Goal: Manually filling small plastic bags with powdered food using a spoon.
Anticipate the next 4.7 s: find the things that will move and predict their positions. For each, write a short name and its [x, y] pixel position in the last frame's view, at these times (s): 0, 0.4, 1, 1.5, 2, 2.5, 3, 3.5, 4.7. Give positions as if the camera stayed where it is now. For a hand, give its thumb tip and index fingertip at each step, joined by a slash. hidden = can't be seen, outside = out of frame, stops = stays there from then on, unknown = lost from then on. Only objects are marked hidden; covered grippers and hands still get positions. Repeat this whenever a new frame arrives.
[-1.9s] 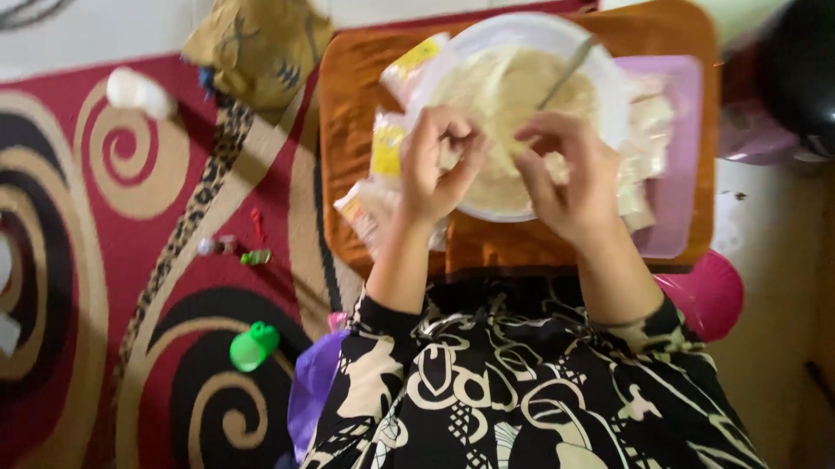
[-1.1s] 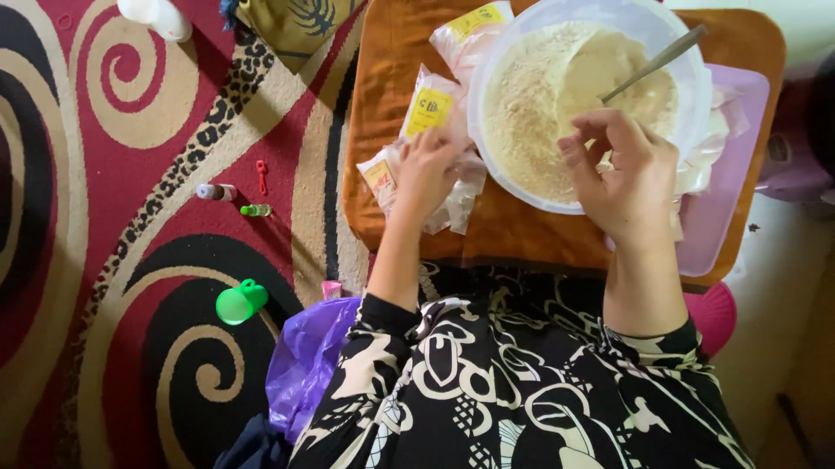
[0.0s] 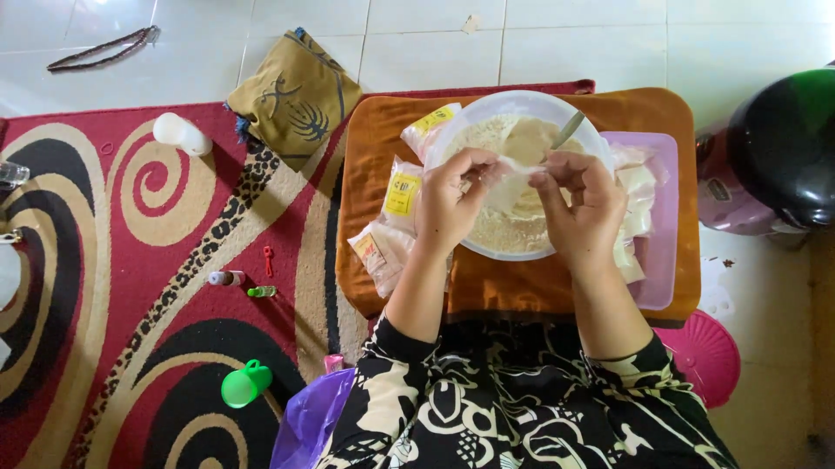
small clear plastic zip bag: [510, 184] [514, 182] [509, 184] [520, 171] [521, 164] [525, 155] [511, 163] [508, 165] [492, 147]
left hand: [504, 165]/[499, 163] [507, 170]/[499, 171] [512, 170]/[509, 169] [510, 179]/[503, 174] [484, 167]/[473, 155] [530, 185]/[529, 126] [523, 183]/[520, 146] [524, 182]/[516, 151] [513, 163]/[495, 133]
right hand: [540, 172]/[555, 161] [543, 171]/[561, 169] [517, 183]/[519, 175] [530, 175]/[544, 189] [552, 169]/[560, 188] [560, 184]/[527, 171] [558, 178]/[522, 169] [558, 179]/[522, 172] [581, 123]/[577, 139]

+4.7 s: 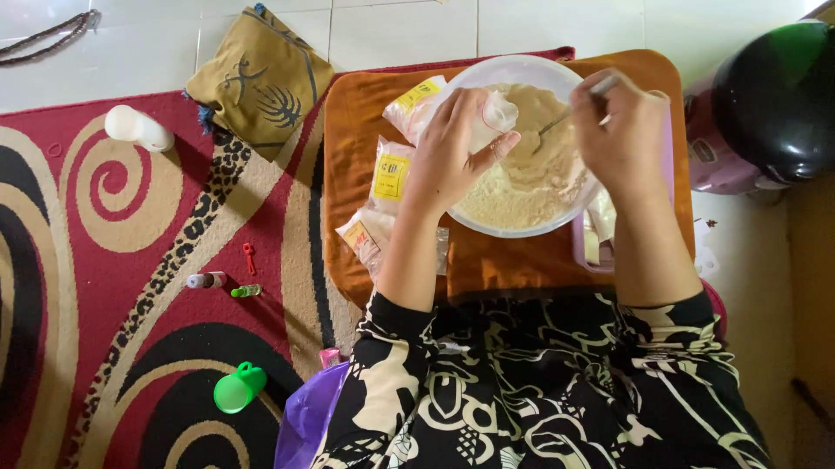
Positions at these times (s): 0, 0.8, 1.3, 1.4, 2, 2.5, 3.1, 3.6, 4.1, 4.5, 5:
long metal spoon: [566, 115] [627, 111] [647, 99] [638, 101] [566, 158] [567, 134] [603, 125] [646, 113] [568, 134] [568, 149] [564, 128]
small clear plastic zip bag: [491, 120] [498, 128] [502, 129] [501, 129] [491, 129] [492, 118] [497, 121] [505, 130] [499, 130] [492, 129] [472, 113]
left hand: [515, 136]/[492, 105] [518, 141]/[494, 119] [521, 151]/[497, 121] [521, 153]/[496, 125] [510, 140]/[498, 121] [508, 136]/[492, 107] [513, 141]/[493, 111] [521, 151]/[495, 123] [523, 153]/[499, 132] [513, 143]/[501, 119] [490, 126]/[479, 97]
right hand: [581, 89]/[576, 107] [681, 90]/[666, 99] [728, 73]/[708, 86] [715, 72]/[698, 85] [606, 176]/[587, 176] [596, 114]/[583, 122] [650, 117]/[624, 116] [713, 98]/[694, 105] [614, 115]/[586, 137] [616, 153]/[598, 164] [589, 109]/[581, 119]

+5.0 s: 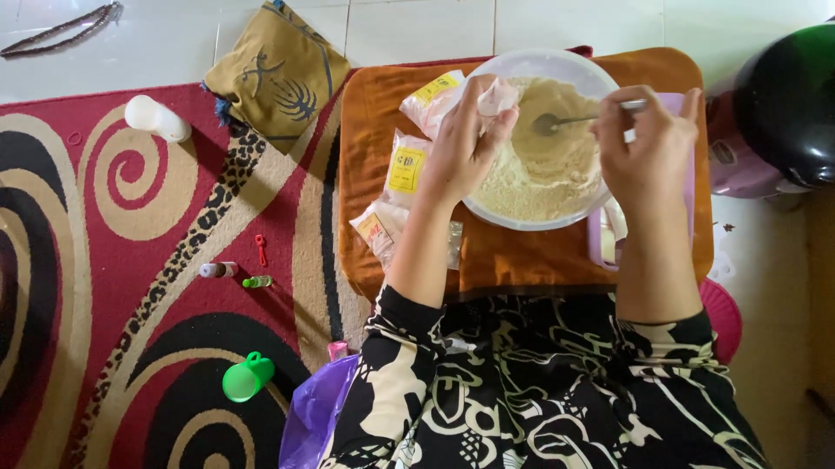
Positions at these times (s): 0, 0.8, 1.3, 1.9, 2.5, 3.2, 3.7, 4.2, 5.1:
long metal spoon: [587, 119] [653, 114] [644, 105] [589, 143] [589, 132] [624, 121] [653, 99] [592, 123] [618, 111]
small clear plastic zip bag: [494, 102] [522, 118] [525, 123] [513, 112] [487, 92] [509, 105] [529, 117] [514, 107] [497, 104]
left hand: [513, 114]/[501, 87] [541, 139]/[518, 100] [544, 146]/[522, 114] [526, 122]/[520, 96] [500, 105]/[495, 65] [527, 125]/[512, 71] [542, 140]/[524, 75] [530, 126]/[513, 69] [519, 122]/[495, 57]
right hand: [613, 100]/[604, 110] [715, 103]/[686, 111] [704, 85]/[680, 98] [621, 156]/[607, 161] [627, 114]/[614, 120] [687, 97]/[666, 108] [728, 71]/[704, 85] [646, 141]/[625, 146] [663, 93]/[641, 99]

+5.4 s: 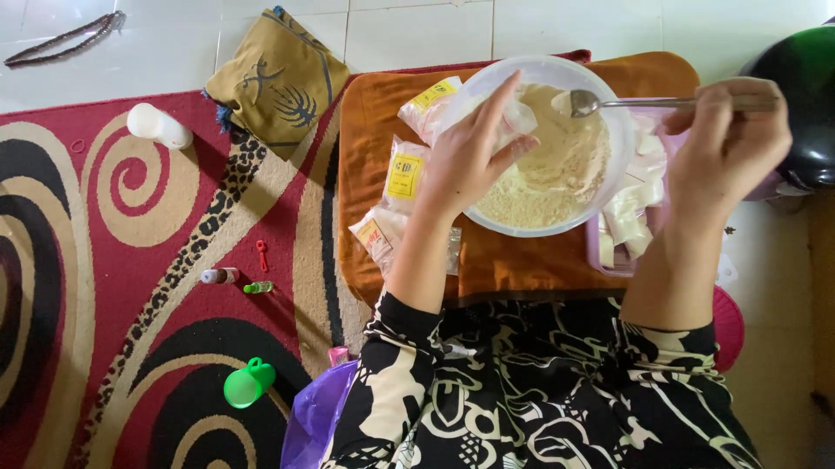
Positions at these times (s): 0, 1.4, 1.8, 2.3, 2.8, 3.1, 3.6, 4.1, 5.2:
long metal spoon: [659, 103] [627, 102] [566, 131] [624, 109] [660, 99] [597, 127] [595, 142] [617, 107] [676, 101]
small clear plastic zip bag: [517, 122] [496, 108] [506, 110] [514, 118] [520, 119] [516, 120] [512, 114] [508, 113] [525, 126]
left hand: [535, 140]/[515, 73] [502, 115]/[471, 55] [524, 132]/[481, 57] [536, 138]/[503, 59] [537, 140]/[508, 59] [541, 146]/[508, 58] [523, 131]/[510, 90] [523, 137]/[503, 93] [541, 149]/[515, 120]
right hand: [724, 97]/[696, 96] [664, 95]/[656, 98] [581, 115]/[580, 122] [676, 92]/[649, 96] [728, 80]/[702, 91] [644, 112]/[682, 72] [629, 152]/[616, 158] [655, 104]/[643, 102] [752, 92]/[734, 97]

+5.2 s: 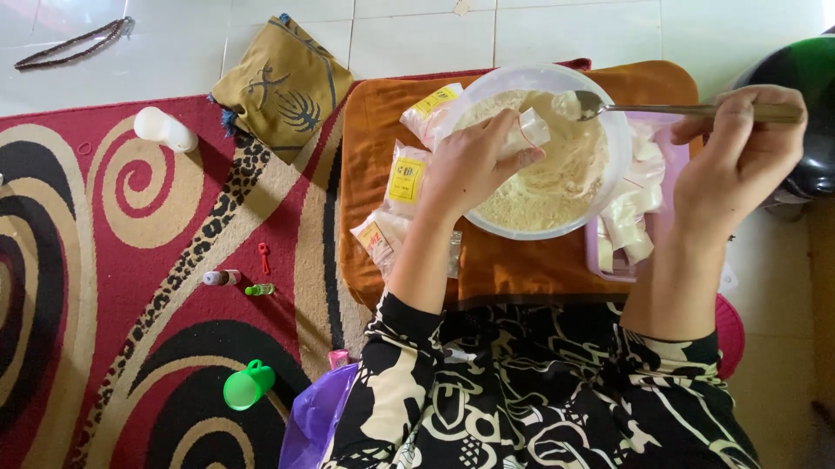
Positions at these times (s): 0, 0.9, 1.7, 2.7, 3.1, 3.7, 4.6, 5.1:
long metal spoon: [672, 109] [594, 153] [581, 128] [671, 109] [581, 146] [623, 119] [633, 126] [651, 130]
small clear plastic zip bag: [526, 133] [513, 128] [479, 112] [518, 130] [511, 132] [496, 114] [504, 123] [507, 123]
left hand: [541, 155]/[516, 128] [530, 141]/[509, 119] [490, 119]/[513, 112] [538, 150]/[507, 131] [537, 154]/[507, 137] [508, 127]/[509, 100] [526, 146]/[500, 118] [532, 145]/[505, 121]
right hand: [746, 102]/[728, 106] [648, 183]/[639, 188] [603, 133]/[595, 127] [737, 103]/[723, 104] [619, 138]/[662, 94] [679, 104]/[671, 106] [686, 115]/[673, 118] [709, 123]/[696, 128]

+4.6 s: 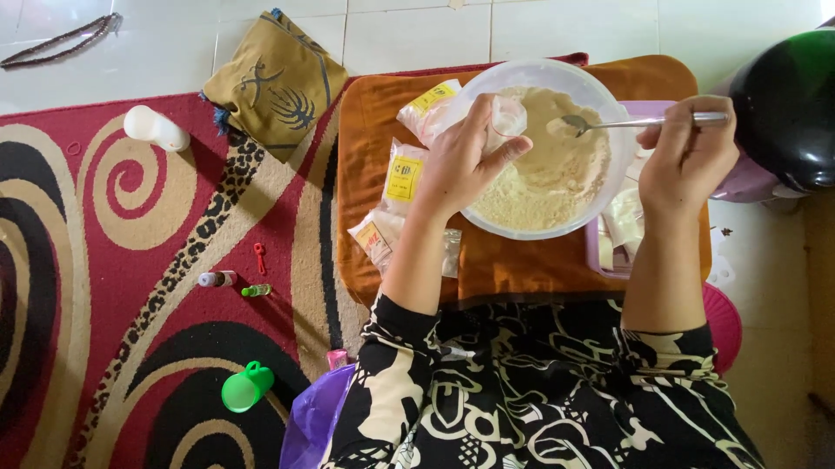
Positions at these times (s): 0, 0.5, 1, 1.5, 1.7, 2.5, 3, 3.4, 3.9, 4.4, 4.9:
long metal spoon: [635, 124] [653, 128] [678, 122] [680, 96] [657, 111] [623, 123] [605, 132] [646, 117] [679, 102] [635, 121] [611, 151]
small clear plastic zip bag: [505, 122] [508, 122] [522, 125] [530, 125] [520, 136] [494, 116] [496, 118] [505, 122] [524, 130] [528, 133] [512, 125]
left hand: [528, 145]/[500, 116] [534, 145]/[505, 120] [548, 146]/[511, 127] [545, 157]/[506, 148] [541, 160]/[504, 150] [504, 112]/[513, 102] [530, 130]/[510, 113] [534, 130]/[515, 115] [543, 150]/[515, 122] [551, 149]/[507, 146] [545, 133]/[526, 118]
right hand: [690, 112]/[676, 115] [713, 120]/[699, 126] [742, 112]/[732, 125] [741, 68]/[718, 89] [692, 93]/[677, 109] [645, 115]/[640, 139] [625, 118]/[619, 118] [686, 108]/[673, 114] [753, 89]/[733, 94] [700, 104]/[669, 113] [650, 176]/[622, 172]

